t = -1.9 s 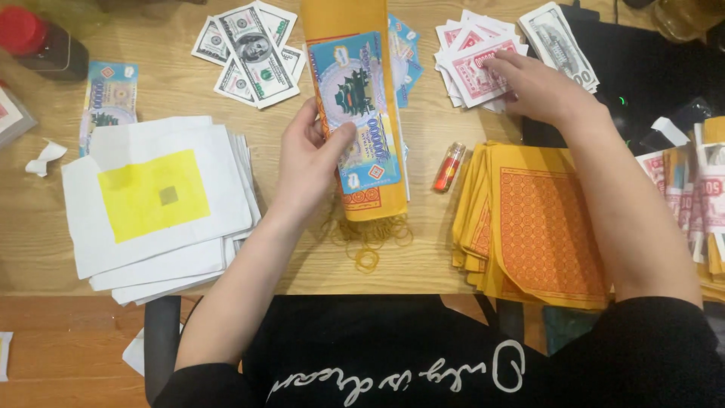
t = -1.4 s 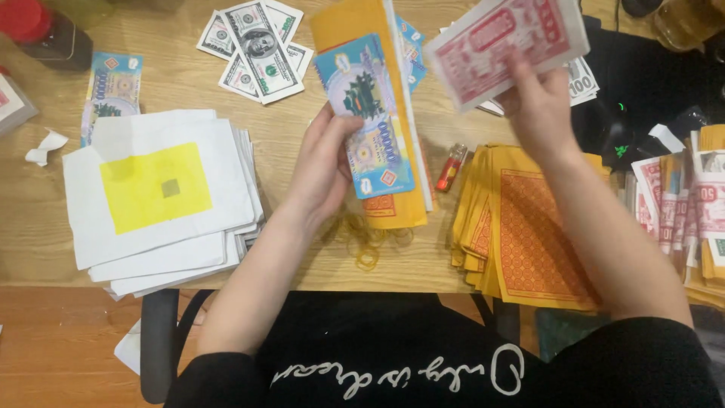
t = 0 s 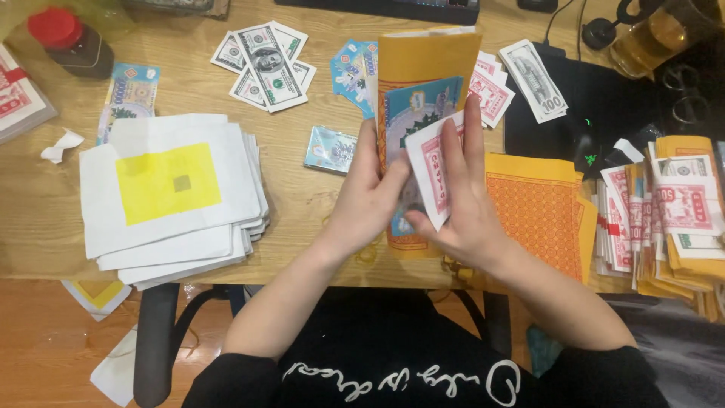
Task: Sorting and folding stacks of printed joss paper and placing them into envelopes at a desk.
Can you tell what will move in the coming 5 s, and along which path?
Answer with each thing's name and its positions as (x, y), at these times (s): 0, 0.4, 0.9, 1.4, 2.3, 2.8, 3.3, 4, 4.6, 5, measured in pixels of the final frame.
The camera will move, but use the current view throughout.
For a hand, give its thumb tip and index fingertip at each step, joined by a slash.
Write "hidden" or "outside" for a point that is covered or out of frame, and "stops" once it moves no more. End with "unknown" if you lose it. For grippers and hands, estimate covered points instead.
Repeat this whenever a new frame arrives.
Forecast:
folded orange joss paper bundle with blue note: (424, 136) (403, 157) (388, 160) (308, 178) (359, 204) (367, 207) (387, 165) (403, 119) (477, 142) (457, 124)
red and white joss banknote: (436, 168) (415, 180) (395, 183) (324, 190) (363, 208) (370, 219) (393, 185) hidden hidden (450, 141)
yellow rubber band: hidden hidden hidden hidden (395, 182) (403, 211) (434, 162) (440, 151) (397, 165) (438, 133)
left hand: (405, 149)/(404, 125) (400, 155)/(392, 132) (376, 164)/(363, 136) (298, 167)/(292, 139) (353, 177)/(360, 172) (364, 190)/(366, 171) (385, 169)/(376, 145) (445, 156)/(430, 164) (340, 157)/(376, 151) (411, 150)/(407, 95)
right hand: (405, 215)/(447, 122) (457, 189)/(459, 122) (440, 166)/(405, 153) (372, 212)/(373, 202) (391, 187)/(373, 166) (412, 213)/(410, 234) (416, 185)/(416, 140) (440, 152)/(435, 151) (461, 165)/(484, 145) (461, 125)/(459, 111)

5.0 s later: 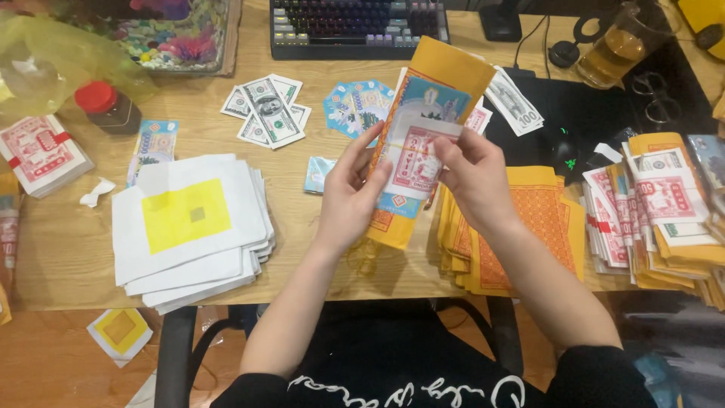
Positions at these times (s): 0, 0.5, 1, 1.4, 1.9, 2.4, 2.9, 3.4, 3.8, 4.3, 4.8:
folded orange joss paper bundle with blue note: (425, 142) (252, 144) outside outside outside outside outside hidden hidden hidden hidden
red and white joss banknote: (421, 156) (253, 165) outside outside outside outside hidden hidden hidden hidden hidden
yellow rubber band: (410, 151) (243, 170) hidden hidden hidden hidden hidden hidden hidden hidden hidden
left hand: (388, 166)/(379, 122) (216, 186)/(203, 161) outside outside outside (9, 237)/outside outside (198, 265)/(203, 237) (197, 271)/(209, 240) (197, 270)/(201, 240) (189, 266)/(197, 237)
right hand: (428, 142)/(427, 131) (457, 171)/(446, 168) (477, 175)/(465, 170) (472, 182)/(460, 177) (466, 186)/(456, 183) (469, 186)/(459, 183) (500, 178)/(488, 175) (547, 221)/(546, 208) (543, 231)/(560, 223) (549, 225)/(559, 231) (557, 226)/(563, 209)

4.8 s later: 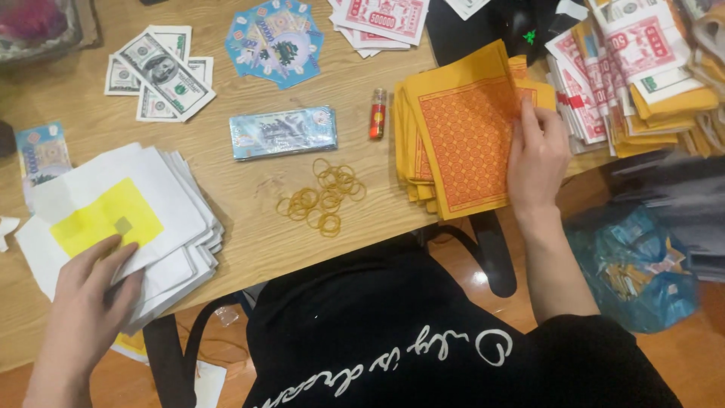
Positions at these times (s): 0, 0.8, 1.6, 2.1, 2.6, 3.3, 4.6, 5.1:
batch of orange patterned joss sheets: (470, 134) (473, 128) (476, 131) (478, 120) (483, 105) (483, 101) (483, 95) (482, 92)
left hand: (136, 279)/(132, 247) (138, 279)/(133, 248) (139, 279)/(133, 248) (392, 173)/(416, 142) (472, 122)/(485, 101) (473, 118)/(486, 98) (453, 105)/(471, 84) (465, 122)/(453, 69)
right hand: (522, 116)/(524, 96) (516, 123)/(510, 107) (512, 129)/(508, 108) (507, 124)/(508, 105) (518, 102)/(521, 84) (503, 106)/(504, 93) (498, 108)/(518, 78) (506, 104)/(519, 78)

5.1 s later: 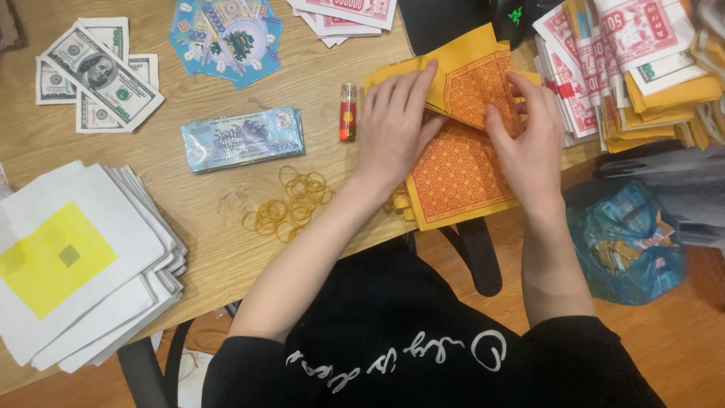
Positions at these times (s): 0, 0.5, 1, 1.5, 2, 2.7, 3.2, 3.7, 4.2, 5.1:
left hand: (448, 121)/(432, 64) (441, 126)/(430, 60) (441, 126)/(431, 60) (442, 123)/(432, 62) (440, 124)/(432, 63) (433, 117)/(439, 65) (431, 104)/(439, 91) (409, 105)/(435, 87) (437, 112)/(404, 60) (450, 114)/(441, 101)
right hand: (491, 106)/(506, 75) (492, 107)/(503, 80) (492, 107)/(512, 73) (492, 97)/(506, 66) (489, 94)/(499, 62) (473, 116)/(473, 111) (495, 97)/(500, 89) (489, 104)/(497, 106) (466, 122)/(465, 94) (475, 111)/(472, 89)

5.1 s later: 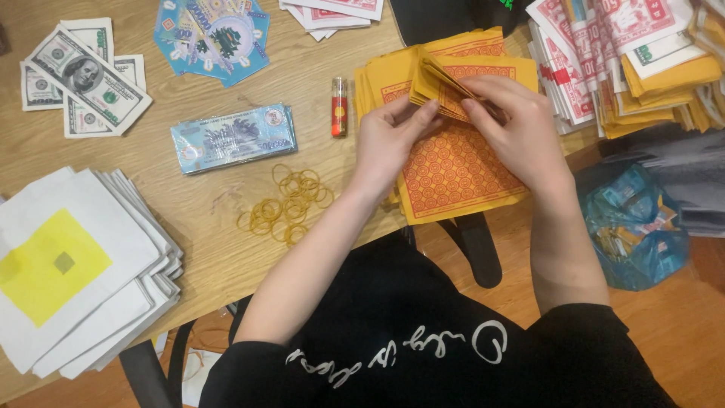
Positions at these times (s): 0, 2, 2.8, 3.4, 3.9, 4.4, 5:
batch of orange patterned joss sheets: (451, 88) (319, 60) (307, 65) (303, 63) (281, 86) (192, 142) (276, 128)
batch of white joss sheets with yellow square: (52, 267) (45, 279) (282, 77) (290, 64) (287, 84) (204, 170) (284, 130)
left hand: (438, 107)/(430, 93) (70, 309)/(54, 277) (244, 117)/(214, 66) (253, 91)/(219, 55) (229, 85)/(234, 72) (171, 158)/(185, 130) (232, 165)/(229, 144)
right hand: (465, 103)/(460, 80) (332, 9)/(328, 4) (325, 44)/(311, 16) (318, 39)/(313, 7) (318, 64)/(306, 37) (257, 134)/(225, 115) (342, 99)/(314, 73)

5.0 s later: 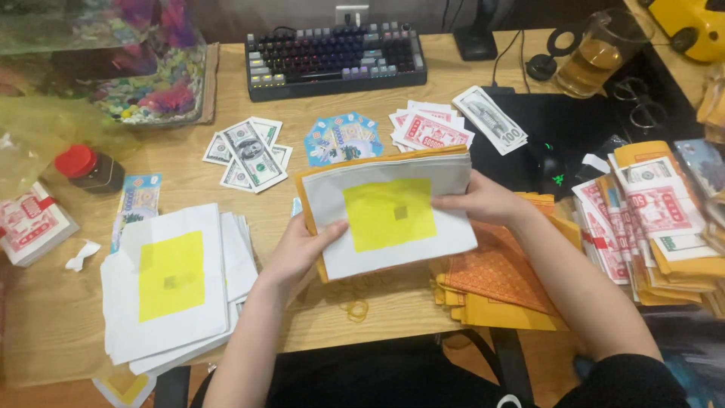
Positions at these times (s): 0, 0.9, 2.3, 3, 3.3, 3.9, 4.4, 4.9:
batch of orange patterned joss sheets: (387, 210) (398, 268) (303, 258) (329, 252) (321, 231) (398, 167) stops
batch of white joss sheets with yellow square: (391, 213) (423, 278) (313, 220) hidden hidden hidden hidden hidden
blue joss banknote: hidden hidden (333, 106) (327, 256) (323, 239) (397, 173) stops
left hand: (357, 224)/(353, 210) (398, 241)/(408, 233) (281, 245)/(272, 240) (293, 240)/(300, 226) (315, 247)/(296, 214) (240, 138)/(236, 142) (250, 139)/(251, 134) (253, 137)/(238, 126)
right hand: (437, 204)/(420, 182) (430, 217)/(396, 204) (349, 111)/(350, 109) (340, 264)/(324, 273) (348, 225)/(349, 175) (402, 169)/(395, 154) stops

